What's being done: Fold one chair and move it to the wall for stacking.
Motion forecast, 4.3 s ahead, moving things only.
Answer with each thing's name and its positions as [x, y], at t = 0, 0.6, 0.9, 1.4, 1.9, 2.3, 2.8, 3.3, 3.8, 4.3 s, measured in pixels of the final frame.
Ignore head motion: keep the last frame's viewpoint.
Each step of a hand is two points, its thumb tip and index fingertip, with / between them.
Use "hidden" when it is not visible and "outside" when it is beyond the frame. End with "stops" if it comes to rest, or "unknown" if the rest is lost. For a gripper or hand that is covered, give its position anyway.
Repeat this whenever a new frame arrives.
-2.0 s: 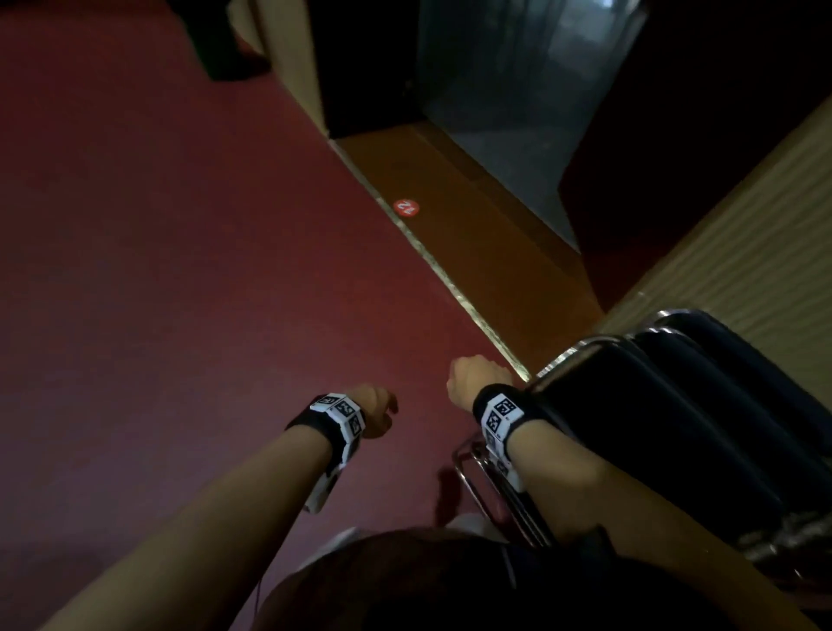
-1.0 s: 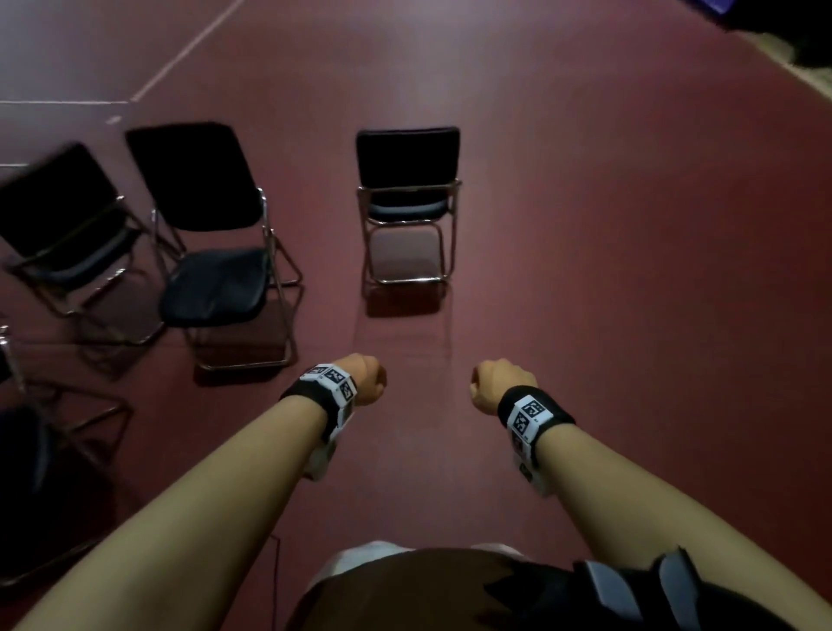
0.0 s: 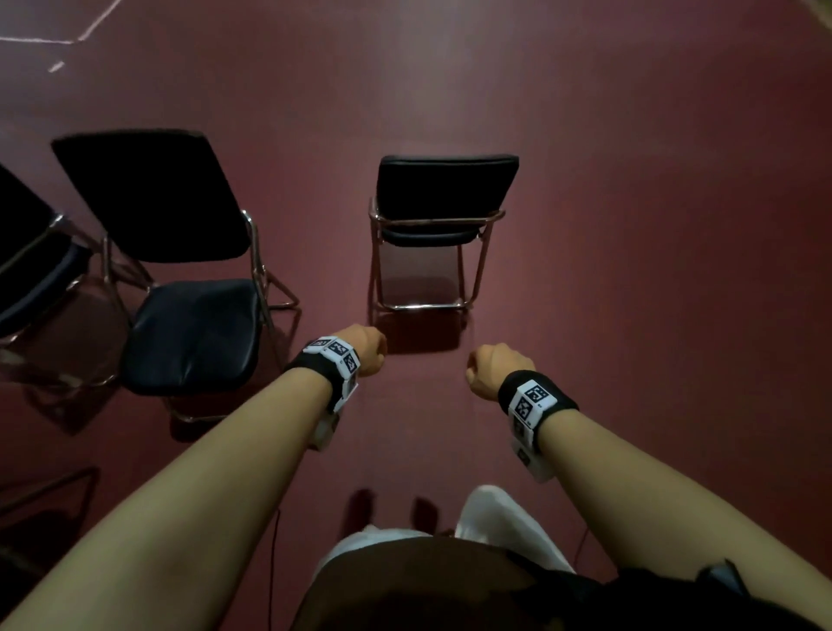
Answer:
black folding chair with chrome frame: [435, 224] [435, 224] [430, 215] [436, 227] [432, 224] [429, 233] [439, 238] [437, 257] stops
left hand: [377, 355]/[384, 355] [419, 199]/[417, 192] [416, 179]/[416, 148] [407, 161]/[407, 154] [408, 118]/[403, 111] [407, 109]/[403, 111] [398, 118]/[394, 125] [389, 139]/[389, 145] [391, 157]/[383, 167] [389, 160]/[379, 160]
right hand: [474, 370]/[478, 372] [484, 212]/[487, 205] [469, 175]/[465, 148] [448, 168]/[448, 160] [422, 105]/[435, 103] [421, 95]/[433, 86] [399, 135]/[414, 130] [403, 176]/[415, 179] stops

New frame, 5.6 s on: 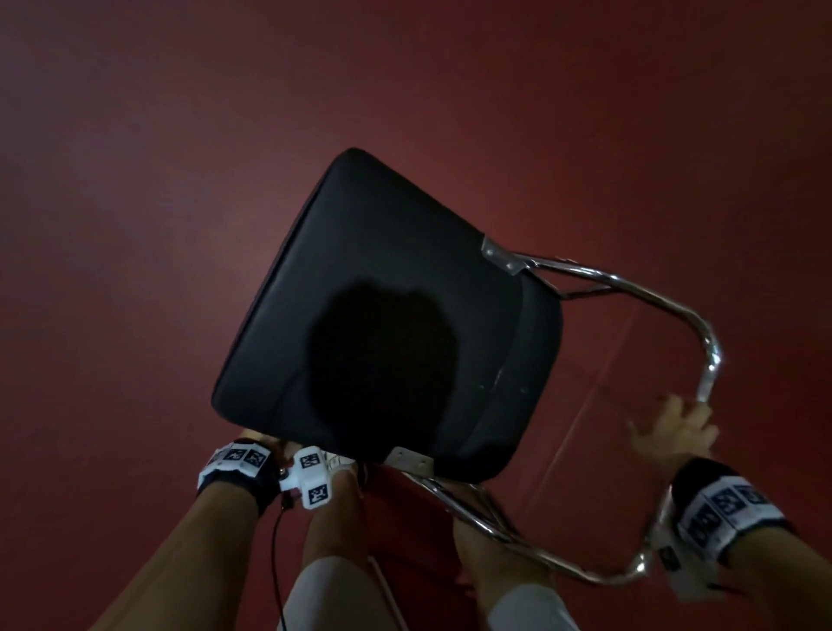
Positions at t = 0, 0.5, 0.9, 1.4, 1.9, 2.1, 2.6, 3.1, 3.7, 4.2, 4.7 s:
black folding chair with chrome frame: [429, 332] [435, 331] [456, 343] [491, 364] [686, 454] [720, 478] [743, 536] [831, 590] outside outside outside
right hand: [626, 428]/[667, 408] [619, 425]/[708, 427] unknown

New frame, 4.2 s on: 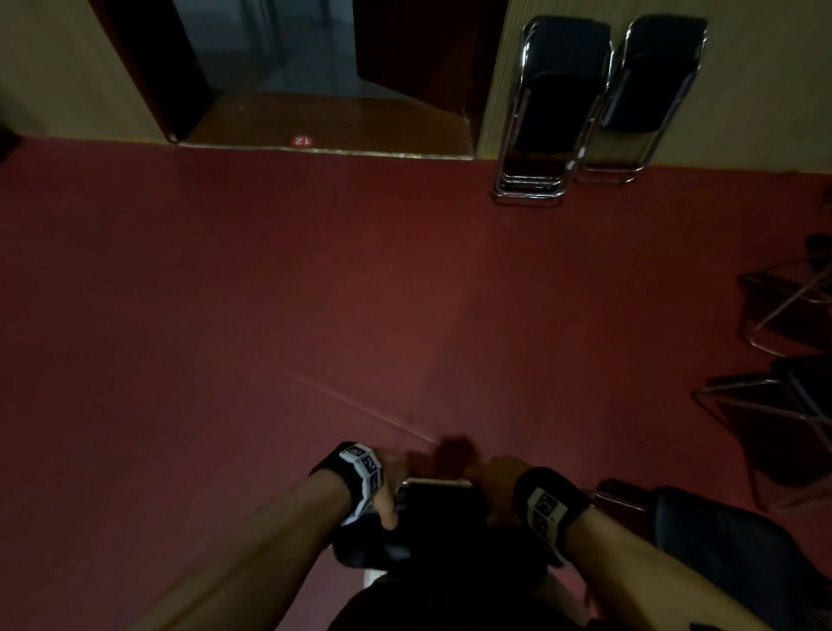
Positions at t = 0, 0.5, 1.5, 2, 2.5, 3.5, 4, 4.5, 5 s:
black folding chair with chrome frame: [442, 523] [554, 457] [545, 301] [563, 227] [573, 163] [578, 88] [598, 96] [609, 88] [600, 80]
left hand: [388, 527]/[390, 496] [502, 461]/[499, 436] [517, 308]/[518, 301] [533, 237]/[535, 238] [538, 175]/[546, 175] [557, 103]/[559, 103] [562, 114]/[565, 119] [574, 92]/[583, 97] [574, 85]/[578, 90]
right hand: [484, 521]/[475, 495] [589, 454]/[569, 425] [573, 330]/[573, 305] [583, 252]/[586, 232] [597, 179]/[590, 172] [593, 106]/[591, 99] [616, 99]/[611, 96] [619, 108]/[613, 101] [614, 97]/[607, 93]

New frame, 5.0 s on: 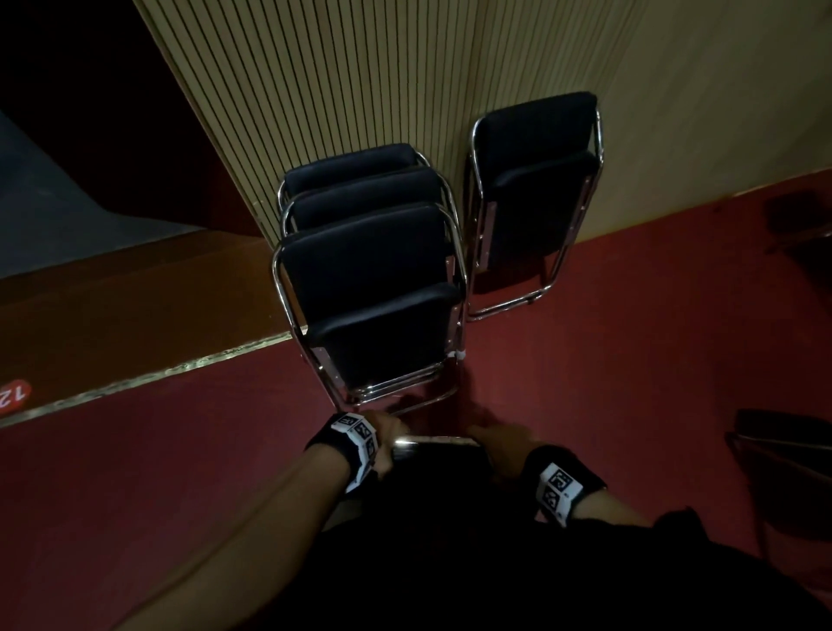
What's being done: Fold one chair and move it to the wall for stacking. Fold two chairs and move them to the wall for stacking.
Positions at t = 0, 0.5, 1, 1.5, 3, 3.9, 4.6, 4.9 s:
black folding chair with chrome frame: [435, 479] [405, 411] [387, 337] [392, 291] [419, 312] hidden hidden hidden
left hand: [382, 473]/[399, 454] [373, 418]/[383, 394] [336, 345]/[325, 315] [350, 321]/[340, 297] [523, 429]/[517, 426] outside outside unknown
right hand: [484, 475]/[467, 436] [454, 399]/[439, 377] [436, 311]/[439, 272] [413, 269]/[412, 248] [597, 459]/[591, 460] outside unknown

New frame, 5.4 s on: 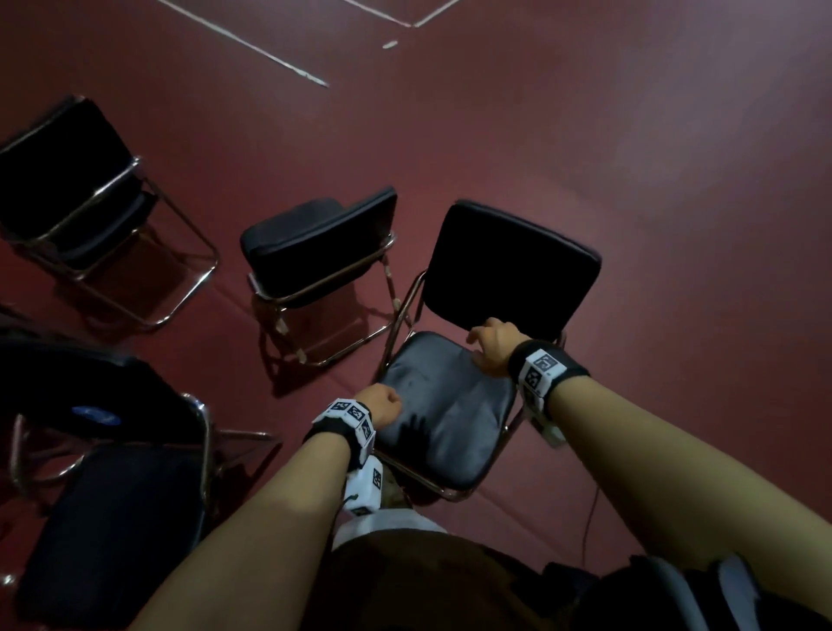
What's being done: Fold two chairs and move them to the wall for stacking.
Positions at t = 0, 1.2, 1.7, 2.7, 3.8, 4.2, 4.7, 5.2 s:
black folding chair with chrome frame: [474, 345] [466, 349] [440, 383] [451, 402] [449, 400] [446, 401] [438, 403] [441, 410]
left hand: [398, 403]/[398, 409] [443, 377]/[447, 384] [433, 402]/[440, 411] [447, 365]/[434, 383] [477, 321]/[459, 342] [480, 309]/[452, 339] [466, 309]/[447, 334] [456, 324]/[443, 345]
right hand: [474, 353]/[471, 338] [530, 253]/[539, 231] [470, 380]/[459, 336] [462, 377]/[448, 355] [500, 300]/[509, 296] [490, 306]/[498, 302] [472, 313]/[479, 309] [449, 308]/[466, 320]

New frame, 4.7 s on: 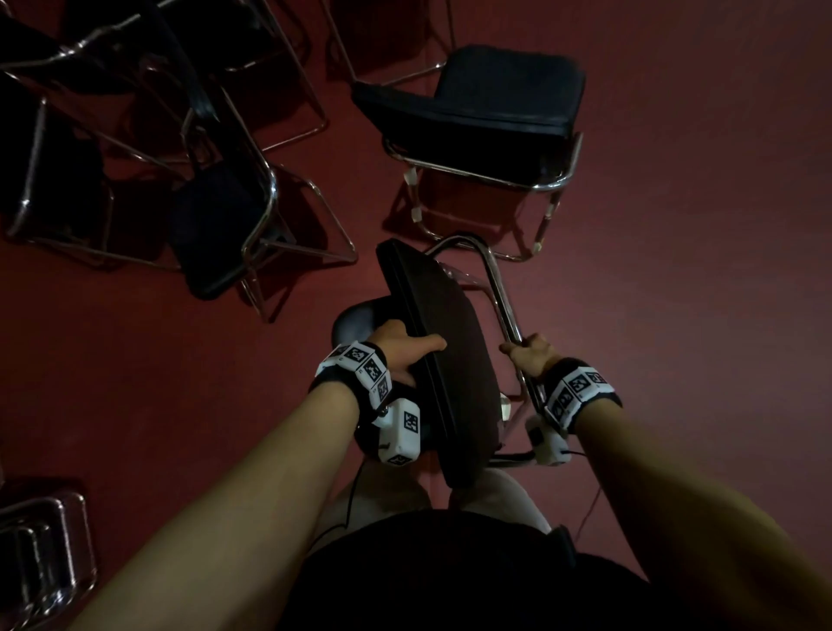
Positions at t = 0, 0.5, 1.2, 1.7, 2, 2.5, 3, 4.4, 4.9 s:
black folding chair with chrome frame: [442, 364] [419, 367] [413, 375] [423, 371] [437, 362] [477, 349] [487, 345] [469, 331] [475, 346]
left hand: [448, 342]/[423, 339] [430, 343]/[411, 344] [448, 313]/[437, 339] [451, 303]/[432, 340] [468, 294]/[447, 331] [514, 273]/[496, 310] [494, 272]/[478, 299] [503, 281]/[492, 314] [450, 267]/[481, 230]
right hand: [500, 344]/[524, 347] [464, 319]/[491, 343] [453, 346]/[495, 341] [448, 321]/[480, 339] [439, 360]/[499, 333] [506, 353]/[522, 337] [490, 336]/[559, 297] [513, 360]/[542, 316] [527, 362]/[559, 327]

